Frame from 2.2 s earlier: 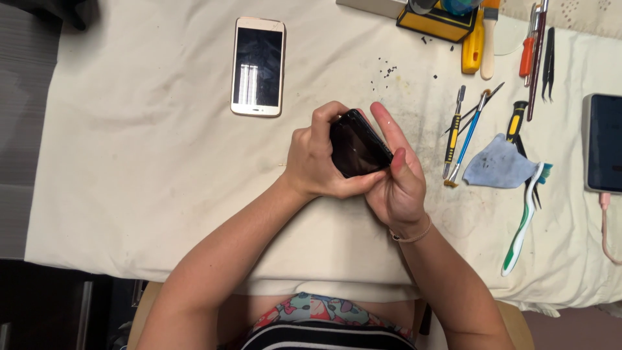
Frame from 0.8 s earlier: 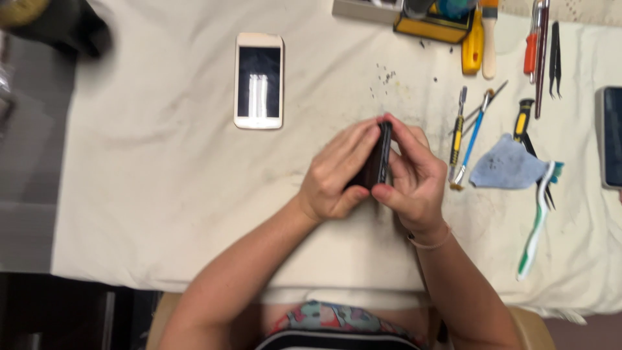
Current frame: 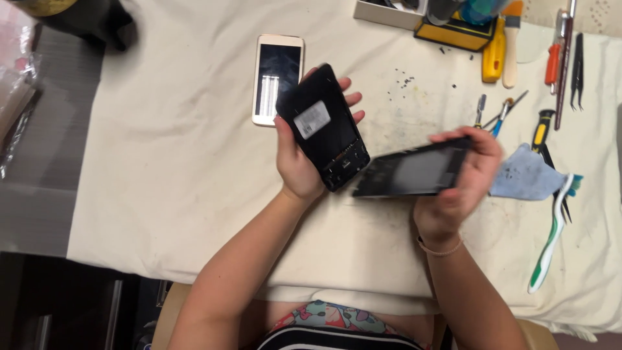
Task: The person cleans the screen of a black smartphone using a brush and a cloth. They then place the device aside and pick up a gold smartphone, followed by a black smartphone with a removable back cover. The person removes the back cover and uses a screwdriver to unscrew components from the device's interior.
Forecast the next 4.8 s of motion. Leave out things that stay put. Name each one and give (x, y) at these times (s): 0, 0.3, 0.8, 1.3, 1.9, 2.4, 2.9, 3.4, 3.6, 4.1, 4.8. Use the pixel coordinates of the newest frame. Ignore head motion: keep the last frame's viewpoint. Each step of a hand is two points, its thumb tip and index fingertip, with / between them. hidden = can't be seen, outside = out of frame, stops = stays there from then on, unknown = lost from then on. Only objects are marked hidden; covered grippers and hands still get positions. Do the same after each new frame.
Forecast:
black smartphone: (324, 128) (306, 129) (312, 192) (324, 136) (434, 135) (415, 158) (385, 159) (393, 157) (390, 158) (383, 154) (383, 156)
black phone back cover: (413, 170) (456, 158) (225, 93) (213, 95) stops
black and yellow screwdriver: (542, 132) (542, 132) (542, 132) (542, 132) (542, 132) (542, 132) (551, 119) (598, 123) outside (481, 75) (461, 72)
left hand: (277, 114)/(319, 70) (251, 104)/(319, 68) (274, 159)/(272, 115) (278, 85)/(329, 59) (385, 159)/(392, 169) (382, 168)/(387, 149) (371, 154)/(362, 142) (377, 216)/(377, 126) (372, 213)/(380, 125) stops
right hand: (454, 203)/(471, 134) (536, 148)/(505, 154) (273, 134)/(304, 114) (320, 169)/(312, 128) (484, 99)/(482, 94) (441, 117)/(443, 99) (541, 122)/(562, 116) (583, 124)/(598, 124) outside (452, 74)/(458, 78) (433, 72)/(444, 76)

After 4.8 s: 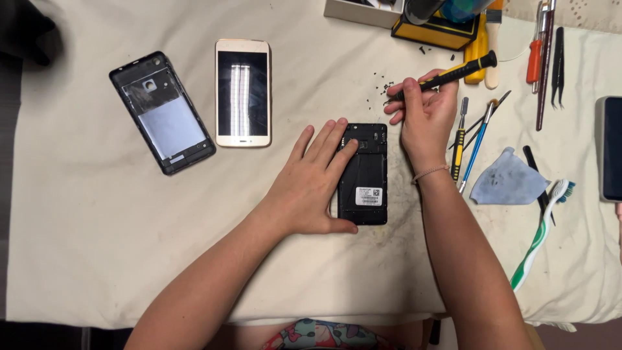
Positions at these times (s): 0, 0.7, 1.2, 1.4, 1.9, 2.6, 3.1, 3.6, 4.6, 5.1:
black and yellow screwdriver: (443, 78) (396, 135) (400, 146) (401, 147) (399, 149) (400, 137) (407, 108) (407, 106) (393, 107) (390, 114)
left hand: (357, 231)/(356, 142) (339, 156)/(338, 128) (339, 153)/(341, 142) (333, 150)/(338, 140) (330, 148)/(338, 141) (338, 151)/(336, 137) (347, 163)/(338, 137) (347, 164)/(339, 139) (391, 96)/(400, 92) (404, 104)/(404, 101)
right hand: (412, 76)/(424, 79) (379, 122)/(386, 124) (372, 130)/(383, 132) (371, 132)/(382, 133) (367, 135)/(379, 136) (362, 128)/(369, 132) (373, 99)/(375, 113) (375, 95)/(377, 110) (365, 118)/(362, 114) (369, 116)/(367, 112)

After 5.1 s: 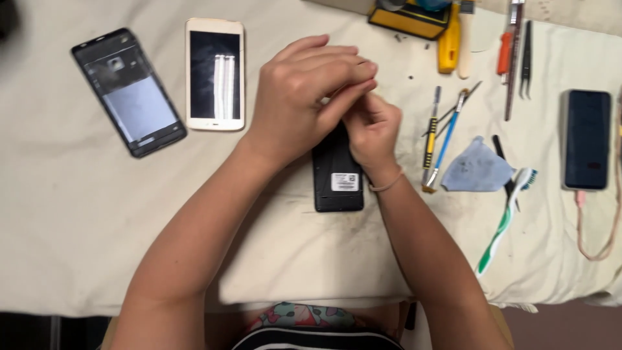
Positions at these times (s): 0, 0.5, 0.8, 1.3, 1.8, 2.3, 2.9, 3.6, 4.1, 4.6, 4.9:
black and yellow screwdriver: (358, 93) (361, 96) (361, 93) (346, 93) (358, 92) (359, 95) (357, 99) (407, 77) (402, 78) (400, 88) (399, 91)
left hand: (371, 83)/(371, 79) (368, 78)/(367, 77) (368, 78)/(367, 74) (359, 71)/(352, 69) (363, 77)/(362, 73) (368, 83)/(371, 78) (365, 77)/(367, 77) (327, 97)/(326, 87) (326, 96)/(325, 88) (345, 98)/(340, 91) (337, 88)/(339, 86)
right hand: (343, 100)/(341, 96) (345, 91)/(349, 93) (343, 94)/(354, 83) (342, 97)/(336, 97) (336, 98)/(349, 78) (345, 100)/(349, 82) (341, 90)/(342, 87) (368, 77)/(367, 81) (362, 82)/(363, 86) (361, 83)/(363, 80) (359, 85)/(360, 82)

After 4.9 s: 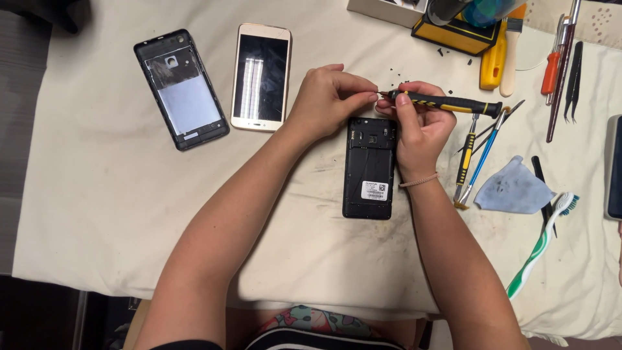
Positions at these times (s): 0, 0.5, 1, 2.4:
black and yellow screwdriver: (441, 102) (447, 103) (445, 104) (452, 95)
left hand: (377, 96)/(378, 94) (376, 98)/(375, 97) (373, 98)/(371, 99) (360, 88)/(361, 89)
right hand: (400, 94)/(401, 90) (403, 95)/(404, 93) (401, 96)/(402, 94) (407, 100)/(405, 108)

